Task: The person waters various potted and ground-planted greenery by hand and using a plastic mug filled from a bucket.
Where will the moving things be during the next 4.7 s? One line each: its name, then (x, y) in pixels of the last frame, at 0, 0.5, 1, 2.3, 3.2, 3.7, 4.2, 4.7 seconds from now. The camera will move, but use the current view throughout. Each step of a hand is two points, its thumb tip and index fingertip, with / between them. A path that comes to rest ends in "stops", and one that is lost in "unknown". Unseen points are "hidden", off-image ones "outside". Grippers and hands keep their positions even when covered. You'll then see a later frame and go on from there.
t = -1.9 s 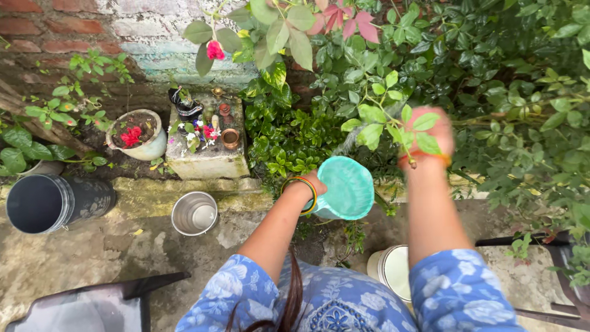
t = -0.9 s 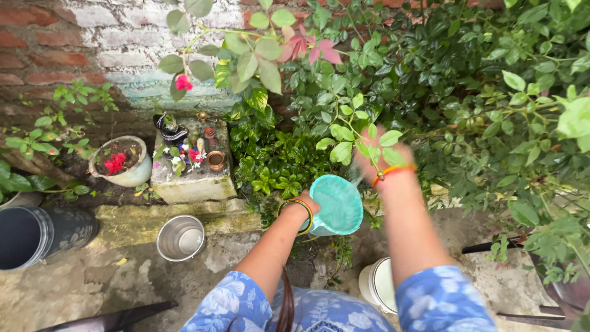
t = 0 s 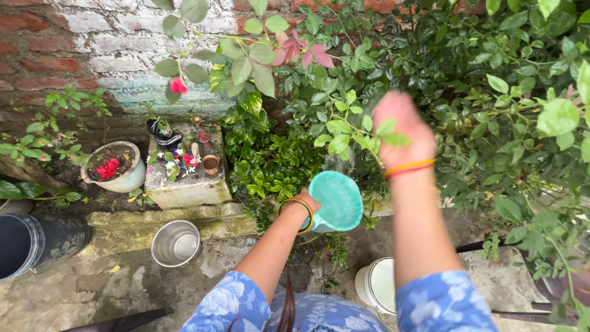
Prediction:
turquoise plastic mug: (334, 202) (342, 197) (335, 199) (330, 202) (308, 214) (305, 204) (303, 211) (317, 214)
left hand: (315, 207)/(304, 188) (321, 205)/(310, 185) (316, 204)/(306, 189) (311, 207)/(302, 187) (292, 218)/(281, 210) (293, 210)/(281, 198) (288, 216)/(277, 207) (296, 224)/(288, 201)
right hand: (406, 109)/(405, 106) (347, 205)/(339, 206) (410, 107)/(408, 99) (373, 149)/(369, 144) (336, 156)/(325, 151) (302, 197)/(296, 200) (348, 136)/(340, 130) (310, 216)/(308, 219)

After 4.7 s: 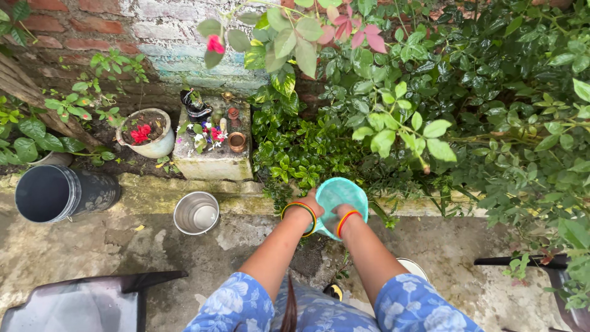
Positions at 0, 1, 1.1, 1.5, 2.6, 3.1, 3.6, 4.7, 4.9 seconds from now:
turquoise plastic mug: (340, 206) (345, 205) (343, 201) (349, 198) (353, 198) (349, 192) (340, 185) (348, 191) (352, 201)
left hand: (318, 212)/(312, 188) (323, 208)/(314, 187) (322, 205)/(312, 184) (330, 203)/(321, 179) (331, 201)/(325, 184) (331, 195)/(324, 179) (319, 187)/(313, 172) (326, 191)/(323, 172) (327, 198)/(327, 181)
right hand: (332, 206)/(329, 209) (403, 146)/(393, 144) (464, 101)/(457, 99) (347, 200)/(342, 198) (342, 205)/(343, 207) (352, 187)/(348, 188) (410, 124)/(405, 121) (348, 187)/(344, 185) (333, 211)/(332, 211)

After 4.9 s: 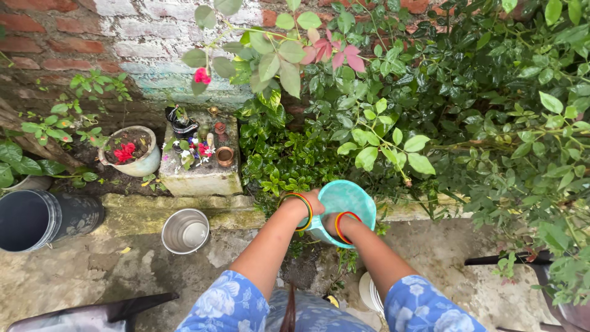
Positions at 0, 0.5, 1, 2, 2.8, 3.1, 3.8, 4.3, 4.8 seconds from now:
turquoise plastic mug: (344, 211) (335, 200) (334, 212) (320, 194) (371, 248) (415, 314) outside outside outside
left hand: (318, 209)/(318, 192) (315, 202)/(310, 186) (314, 211)/(309, 199) (298, 196)/(289, 187) (344, 233)/(347, 214) (391, 289)/(393, 267) outside outside outside
right hand: (325, 222)/(324, 222) (360, 177)/(354, 177) (360, 174)/(355, 175) (345, 204)/(346, 194) (396, 275)/(407, 254) outside/(457, 328) outside outside outside

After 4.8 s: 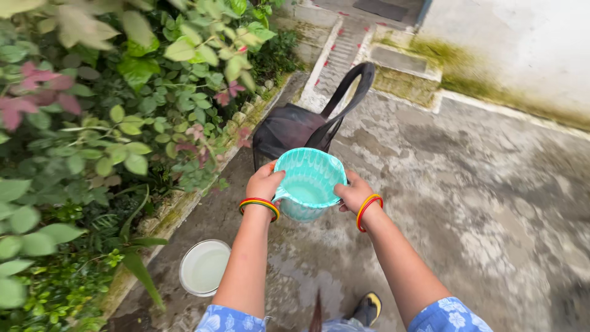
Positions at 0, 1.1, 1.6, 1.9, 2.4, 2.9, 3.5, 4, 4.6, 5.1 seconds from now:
turquoise plastic mug: (308, 184) (356, 73) (346, 43) (337, 32) (326, 19) (294, 9) outside outside outside outside
left hand: (282, 171)/(283, 160) (342, 61)/(337, 57) (334, 33)/(328, 32) (327, 24)/(320, 24) (319, 11)/(311, 13) (285, 0)/(278, 3) outside outside outside outside
right hand: (336, 187)/(338, 173) (374, 69)/(368, 54) (360, 38)/(352, 28) (348, 24)/(338, 18) (331, 10)/(320, 10) outside (251, 0)/(249, 5) (233, 3)/(232, 7) outside outside

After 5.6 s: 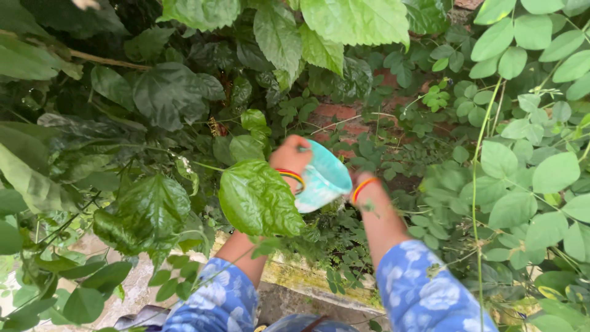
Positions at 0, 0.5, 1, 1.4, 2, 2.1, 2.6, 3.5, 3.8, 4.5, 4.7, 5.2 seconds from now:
turquoise plastic mug: (320, 178) (301, 176) (314, 193) (302, 172) (325, 194) (322, 196) (307, 179) (325, 189) (324, 190) (321, 186) (323, 192) (324, 192)
left hand: (310, 154)/(305, 144) (289, 156)/(286, 150) (320, 171)/(319, 163) (287, 159)/(285, 152) (325, 173)/(324, 155) (328, 173)/(327, 154) (296, 162)/(291, 151) (324, 170)/(321, 153) (322, 169)/(318, 151) (312, 168)/(304, 149) (323, 175)/(320, 151) (320, 175)/(316, 153)
right hand: (350, 170)/(341, 168) (378, 120)/(374, 116) (329, 187)/(320, 189) (389, 119)/(384, 108) (342, 186)/(334, 184) (340, 187)/(332, 186) (382, 107)/(376, 103) (341, 184)/(329, 185) (343, 186)/(334, 185) (343, 170)/(332, 172) (339, 186)/(327, 185) (345, 189)/(337, 187)

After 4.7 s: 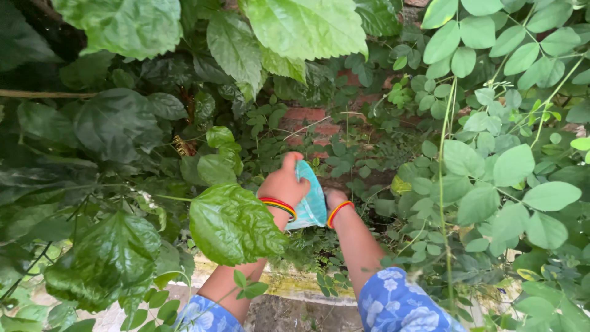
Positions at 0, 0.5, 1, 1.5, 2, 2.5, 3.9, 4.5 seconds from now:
turquoise plastic mug: (304, 197) (305, 197) (290, 188) (306, 192) (300, 199) (293, 200) (295, 188) (304, 200)
left hand: (302, 180)/(297, 156) (299, 180)/(293, 158) (271, 174)/(262, 162) (296, 176)/(287, 160) (314, 183)/(313, 164) (278, 179)/(269, 168) (271, 167)/(265, 162) (294, 171)/(286, 159)
right hand: (319, 187)/(307, 187) (325, 189)/(317, 188) (366, 87)/(357, 87) (327, 177)/(318, 180) (324, 193)/(313, 193) (354, 114)/(344, 107) (394, 105)/(389, 102) (328, 177)/(320, 180)

